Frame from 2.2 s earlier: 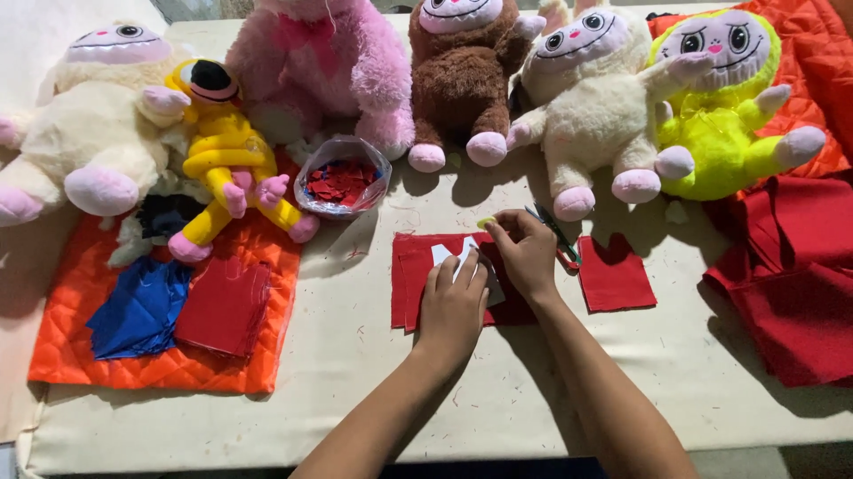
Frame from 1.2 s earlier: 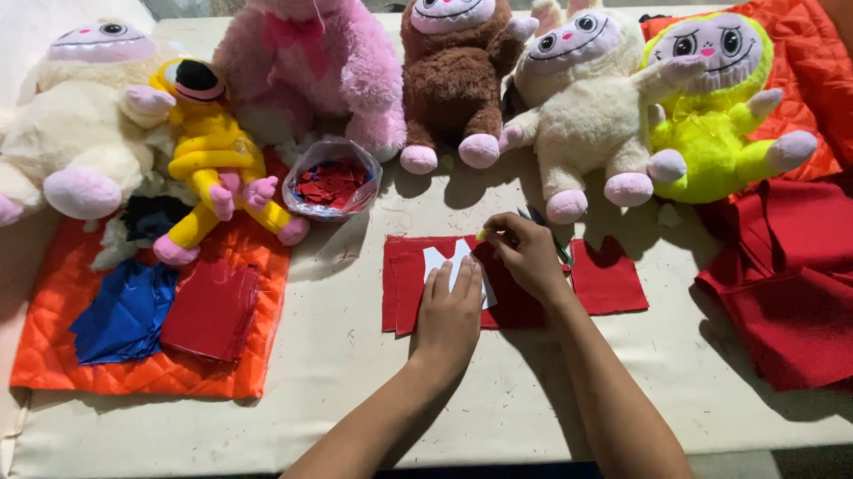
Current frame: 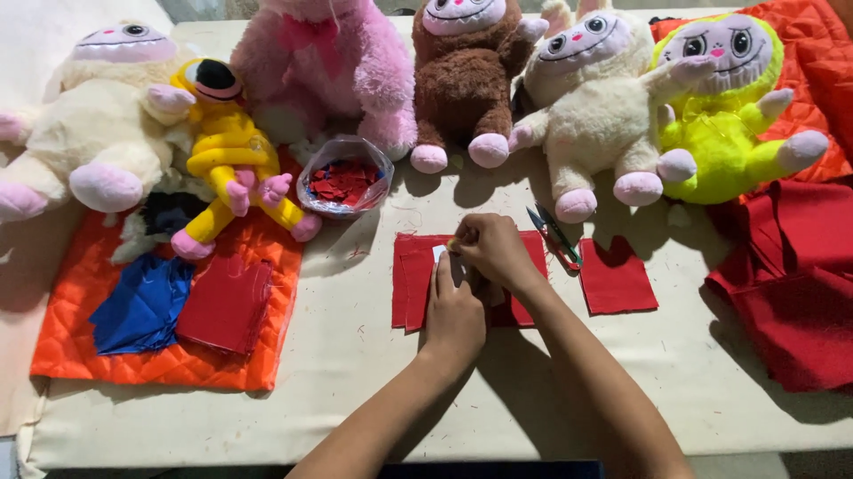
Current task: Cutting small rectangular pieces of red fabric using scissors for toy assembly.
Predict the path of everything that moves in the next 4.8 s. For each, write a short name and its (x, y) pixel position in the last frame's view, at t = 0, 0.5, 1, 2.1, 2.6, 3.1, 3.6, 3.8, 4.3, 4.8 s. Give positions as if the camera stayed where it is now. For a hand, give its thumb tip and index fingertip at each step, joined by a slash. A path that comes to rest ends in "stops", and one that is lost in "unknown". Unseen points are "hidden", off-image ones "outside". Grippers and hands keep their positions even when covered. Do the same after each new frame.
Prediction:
left hand: (476, 304)/(467, 301) (480, 303)/(468, 285) (473, 309)/(465, 309) (473, 311)/(465, 313) (475, 309)/(474, 305) (484, 305)/(480, 301) (485, 316)/(476, 302) (488, 318)/(476, 296) stops
right hand: (456, 246)/(457, 240) (464, 248)/(462, 246) (457, 248)/(454, 250) (472, 251)/(463, 252) (475, 228)/(469, 231) (485, 227)/(478, 224) (438, 270)/(430, 276) (437, 267)/(432, 272) (441, 248)/(444, 257) (441, 241)/(440, 248)

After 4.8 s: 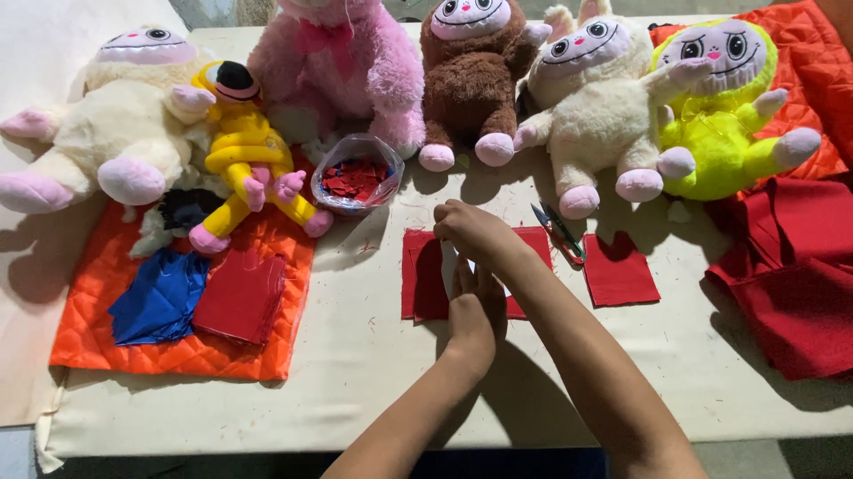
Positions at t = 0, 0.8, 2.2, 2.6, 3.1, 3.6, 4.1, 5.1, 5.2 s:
white paper template: (453, 266) (453, 266) (453, 266) (471, 251) (438, 210) (446, 200) (485, 178) stops
yellow tailor's chalk: hidden hidden hidden (511, 208) (517, 212) (509, 217) (496, 212) (471, 202) (471, 202)
thread snip scissors: (560, 233) (560, 233) (560, 233) (560, 233) (560, 233) (560, 233) (560, 233) (548, 212) (553, 210)
red fabric piece with chalk outline: (433, 278) (433, 278) (433, 278) (433, 278) (433, 278) (433, 278) (433, 278) (489, 265) (492, 264)
left hand: (495, 314)/(485, 282) (494, 313)/(482, 301) (496, 299)/(486, 284) (487, 270)/(478, 247) (426, 219)/(410, 202) (445, 225)/(438, 210) (480, 238)/(475, 216) (463, 243)/(458, 239) (465, 243)/(461, 238)
right hand: (447, 237)/(446, 243) (448, 265)/(446, 272) (439, 263)/(427, 265) (513, 215)/(514, 200) (520, 217)/(522, 201) (512, 222)/(514, 212) (511, 221)/(510, 215) (542, 231)/(542, 222) (549, 226)/(545, 220)

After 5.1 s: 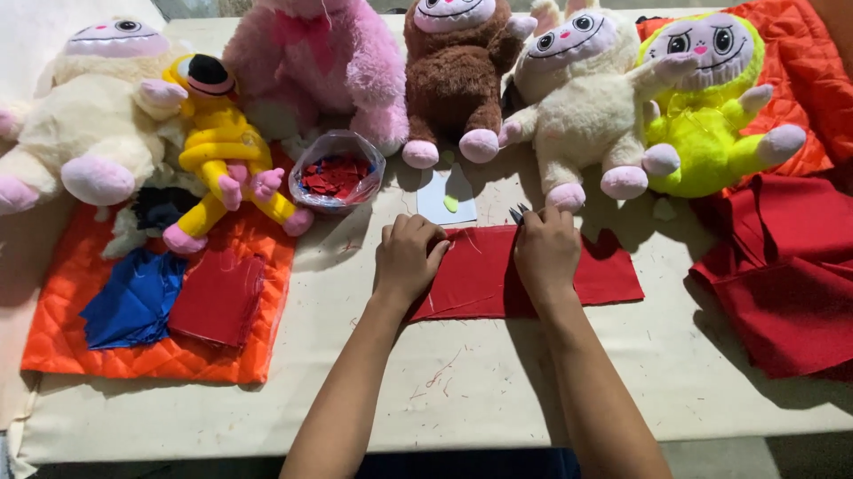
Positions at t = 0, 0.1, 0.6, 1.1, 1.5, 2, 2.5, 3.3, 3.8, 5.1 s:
thread snip scissors: (521, 217) (524, 215) (538, 219) (524, 224) (533, 228) (543, 221) (529, 225) (493, 228) (477, 228) (461, 245)
red fabric piece with chalk outline: (458, 273) (459, 272) (456, 270) (448, 226) (457, 244) (463, 222) (460, 250) (441, 241) (432, 237) (430, 238)
left hand: (446, 243)/(442, 239) (448, 243)/(445, 238) (451, 238)/(451, 230) (384, 197)/(440, 194) (458, 226)/(459, 240) (423, 213)/(439, 203) (410, 247)/(434, 232) (450, 226)/(442, 219) (432, 234)/(423, 225) (434, 220)/(426, 235)
right hand: (527, 230)/(527, 221) (534, 225)/(530, 220) (508, 208)/(510, 203) (495, 216)/(497, 215) (495, 214)/(501, 212) (510, 211)/(515, 208) (486, 223)/(491, 220) (466, 241)/(469, 217) (484, 216)/(453, 223) (472, 228)/(464, 260)

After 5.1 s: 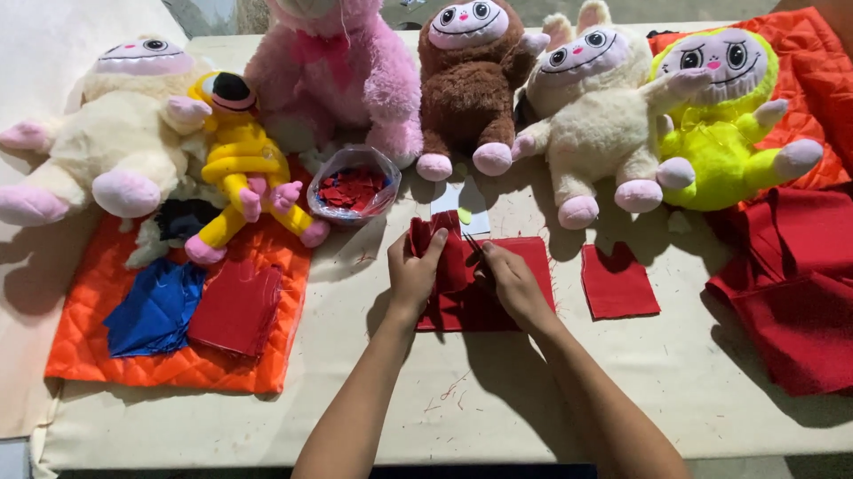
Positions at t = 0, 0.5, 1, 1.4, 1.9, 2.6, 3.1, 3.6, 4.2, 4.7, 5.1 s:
red fabric piece with chalk outline: (445, 249) (452, 250) (450, 250) (453, 253) (456, 255) (462, 259) (462, 259) (464, 260) stops
left hand: (448, 231)/(440, 246) (452, 232)/(450, 248) (451, 232)/(450, 240) (457, 236)/(456, 244) (464, 232)/(461, 250) (468, 238)/(461, 262) (470, 238)/(464, 260) (471, 241)/(462, 263) (473, 244)/(462, 266) stops
right hand: (486, 239)/(479, 271) (479, 240)/(480, 276) (482, 243)/(479, 273) (481, 236)/(472, 266) (482, 241)/(475, 269) (490, 237)/(482, 268) (488, 238)/(483, 268) (489, 234)/(485, 266) (494, 236)/(488, 266) (497, 237)/(481, 253) (496, 236)/(484, 259)

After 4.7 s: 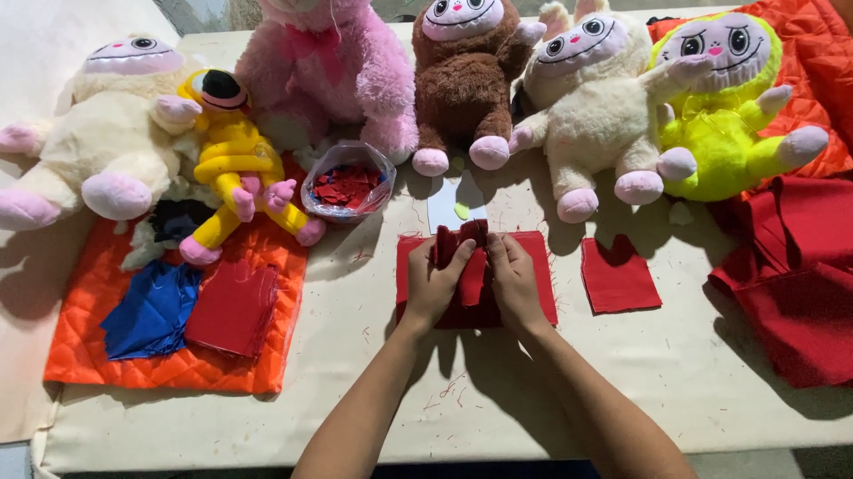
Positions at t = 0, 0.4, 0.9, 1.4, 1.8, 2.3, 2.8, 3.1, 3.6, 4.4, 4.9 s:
thread snip scissors: (489, 255) (490, 254) (533, 225) (492, 239) (496, 242) (476, 252) (501, 231) (507, 220) (496, 222) stops
red fabric piece with chalk outline: (464, 261) (465, 262) (465, 273) (467, 283) (467, 284) (456, 281) (462, 297) stops
small red fabric scrap: hidden hidden hidden hidden hidden (461, 227) (438, 227) (437, 227) (440, 231) hidden hidden
left hand: (473, 242)/(461, 265) (475, 244)/(462, 267) (487, 269)/(475, 267) (467, 243)/(466, 240) (466, 242)/(470, 238) (449, 230)/(451, 229) (434, 225)/(439, 224) (439, 228)/(438, 219) (442, 230)/(440, 228) (420, 234)/(410, 224) (393, 223)/(393, 224)
right hand: (494, 233)/(478, 250) (493, 232)/(481, 255) (508, 222)/(516, 220) (491, 243)/(490, 234) (477, 241)/(476, 236) (482, 234)/(469, 273) (513, 220)/(493, 254) (515, 214)/(503, 236) (506, 218)/(499, 240) stops

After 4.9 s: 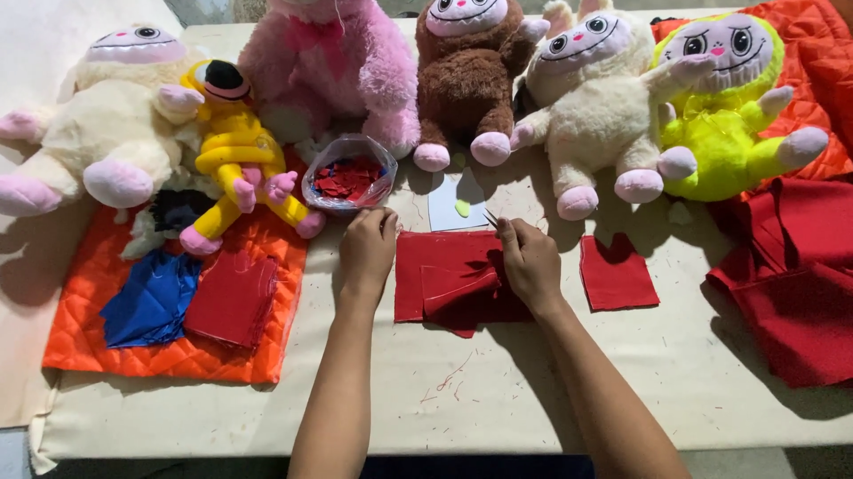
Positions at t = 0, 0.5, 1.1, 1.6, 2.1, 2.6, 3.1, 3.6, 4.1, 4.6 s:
thread snip scissors: (493, 221) (494, 219) (509, 260) (502, 231) (508, 237) (520, 229) (517, 229) (524, 233) (528, 229) (547, 227)
red fabric piece with chalk outline: (460, 294) (460, 294) (463, 287) (463, 269) (461, 263) (455, 253) (461, 258) (470, 231) (471, 260) (474, 238)
left hand: (393, 217)/(393, 218) (402, 211)/(395, 218) (465, 244)/(455, 239) (457, 252)/(455, 251) (439, 233)/(449, 252) (422, 228)/(440, 228) (442, 253)/(444, 231) (437, 237)/(437, 200) (447, 250)/(449, 217) (404, 227)/(418, 191)
right hand: (503, 215)/(495, 236) (505, 215)/(495, 237) (478, 273)/(489, 267) (482, 240)/(480, 236) (479, 266)/(482, 247) (488, 241)/(491, 236) (490, 243)/(489, 238) (487, 230)/(497, 237) (488, 235)/(500, 243) (506, 226)/(529, 247)

